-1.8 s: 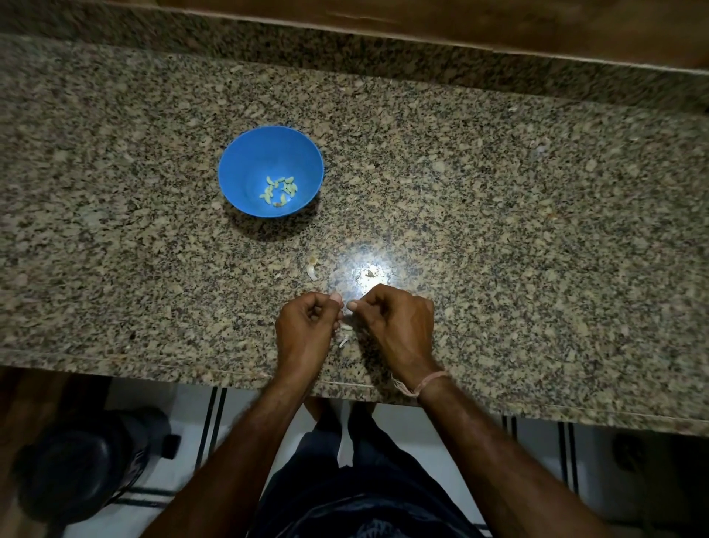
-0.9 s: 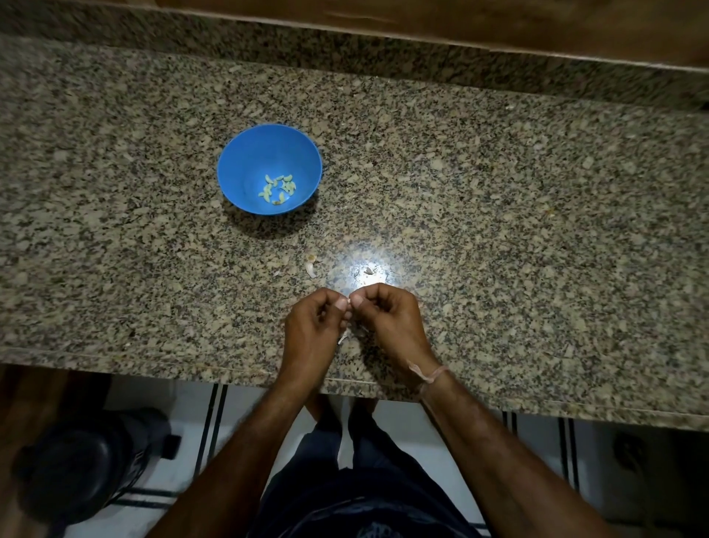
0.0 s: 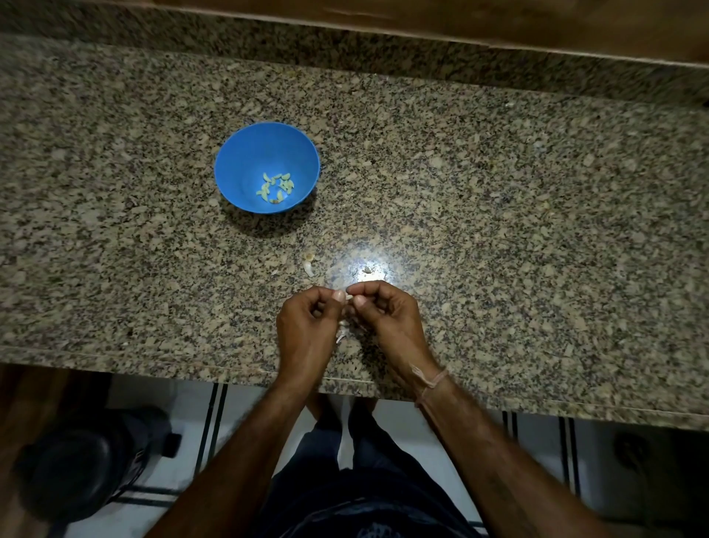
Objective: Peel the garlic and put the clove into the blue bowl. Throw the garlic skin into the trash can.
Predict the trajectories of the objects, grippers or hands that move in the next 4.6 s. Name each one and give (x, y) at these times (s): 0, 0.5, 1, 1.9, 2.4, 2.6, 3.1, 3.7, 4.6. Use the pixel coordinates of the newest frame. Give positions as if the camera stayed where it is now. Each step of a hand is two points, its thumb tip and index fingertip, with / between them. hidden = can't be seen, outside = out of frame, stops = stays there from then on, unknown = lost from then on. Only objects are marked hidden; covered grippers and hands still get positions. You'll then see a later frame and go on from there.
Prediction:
small garlic clove: (343, 296) (353, 297) (346, 296) (299, 320) stops
thin garlic clove: (367, 270) (367, 270) (367, 270) (367, 270) (324, 258) (323, 259) (322, 259) (320, 260) hidden
bunch of garlic skin: (342, 334) (342, 334) (342, 334) (342, 334) (342, 334) (342, 334) (327, 328) (313, 332) (238, 358)
left hand: (337, 290)/(344, 300) (345, 296)/(343, 282) (337, 292)/(339, 293) (305, 328)/(295, 311) (314, 328)/(307, 316) (340, 340)/(322, 321) (321, 329)/(320, 333) (306, 335)/(303, 341) (214, 385)/(210, 391)
right hand: (357, 299)/(351, 293) (359, 291)/(356, 296) (353, 297)/(351, 293) (354, 325)/(345, 317) (339, 255)/(330, 253) (373, 272)/(365, 258) (358, 302)/(339, 279) (326, 328)/(315, 309) (243, 364)/(235, 371)

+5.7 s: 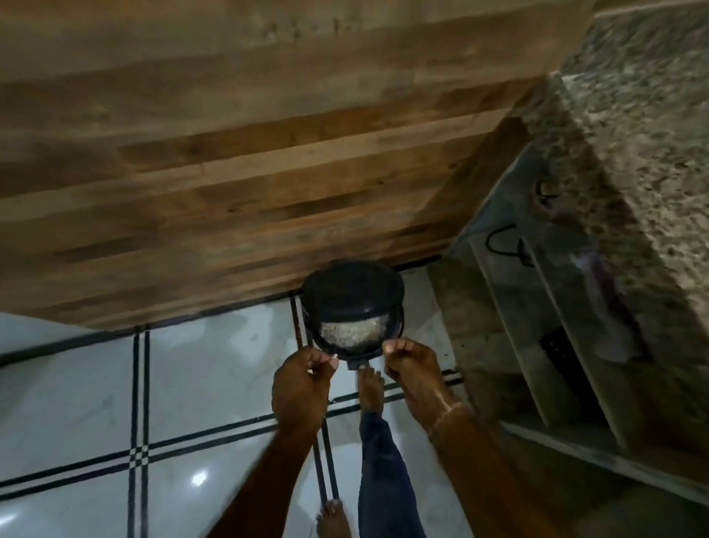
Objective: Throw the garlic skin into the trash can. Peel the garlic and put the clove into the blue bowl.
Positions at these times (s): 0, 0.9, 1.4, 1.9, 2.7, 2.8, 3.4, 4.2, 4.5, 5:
left hand: (336, 355)/(332, 364) (357, 299)/(357, 308) (398, 321)/(382, 304) outside outside outside outside outside outside outside
right hand: (387, 357)/(385, 350) (356, 308)/(349, 313) unknown

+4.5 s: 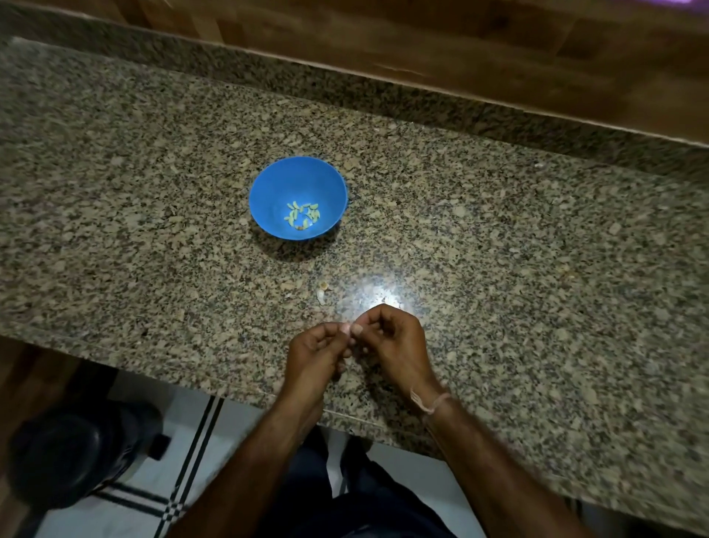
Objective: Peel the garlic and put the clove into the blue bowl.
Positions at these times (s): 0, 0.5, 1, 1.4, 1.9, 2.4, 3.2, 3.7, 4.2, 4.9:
thin garlic clove: (350, 327) (363, 328) (343, 345) (352, 340) (352, 341) (354, 342) (355, 341) (355, 343) (346, 339) (350, 337)
left hand: (348, 326)/(355, 333) (360, 330)/(365, 335) (343, 344)/(345, 342) (346, 341)/(350, 341) (344, 338)/(347, 345) (343, 338)/(344, 354) (346, 339)/(349, 344) (349, 342)/(352, 341) (344, 337)/(347, 346) (348, 339)/(352, 328)
right hand: (353, 326)/(358, 329) (368, 329)/(361, 326) (365, 349)/(359, 345) (357, 343)/(356, 342) (358, 340)/(358, 353) (360, 338)/(362, 355) (359, 338)/(358, 348) (361, 341)/(361, 346) (369, 339)/(366, 344) (368, 328)/(365, 344)

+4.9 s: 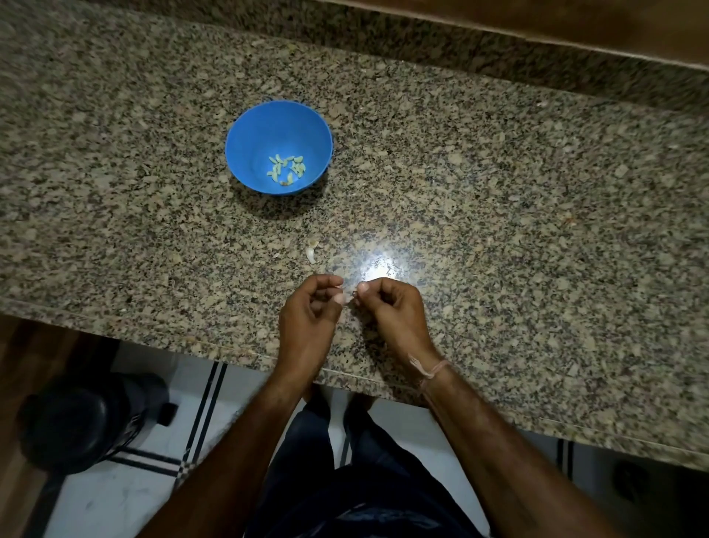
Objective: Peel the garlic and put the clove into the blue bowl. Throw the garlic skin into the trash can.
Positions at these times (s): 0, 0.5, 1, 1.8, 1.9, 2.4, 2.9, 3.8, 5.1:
thin garlic clove: (342, 295) (269, 279) hidden hidden hidden hidden hidden hidden hidden
bits of garlic skin: hidden hidden (340, 293) (268, 284) (268, 284) (323, 289) (297, 305) (84, 415) hidden
left hand: (340, 297)/(344, 284) (267, 282)/(261, 273) (338, 294)/(335, 294) (275, 284)/(267, 276) (276, 289)/(269, 281) (318, 287)/(317, 290) (294, 301)/(293, 306) (85, 408)/(79, 416) unknown
right hand: (361, 284)/(357, 301) (374, 304)/(368, 287) (380, 320)/(372, 298) (363, 308)/(359, 291) (364, 311)/(359, 293) (355, 322)/(350, 305) (346, 316)/(338, 299) (122, 381)/(112, 393) unknown

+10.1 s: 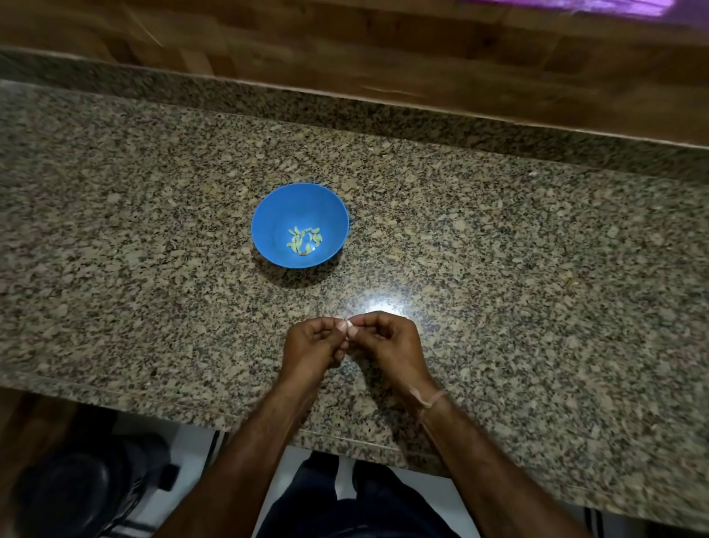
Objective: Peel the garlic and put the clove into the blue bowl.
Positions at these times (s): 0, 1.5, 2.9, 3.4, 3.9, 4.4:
white garlic clove: (347, 326) (356, 356) (361, 371) (365, 365) (380, 357) (375, 360)
left hand: (343, 326)/(348, 331) (356, 356)/(352, 352) (355, 371)/(355, 374) (362, 365)/(363, 370) (376, 356)/(378, 362) (373, 355)/(376, 364)
right hand: (349, 330)/(350, 325) (375, 364)/(372, 362) (356, 373)/(361, 376) (363, 368)/(368, 373) (390, 360)/(388, 363) (380, 354)/(387, 369)

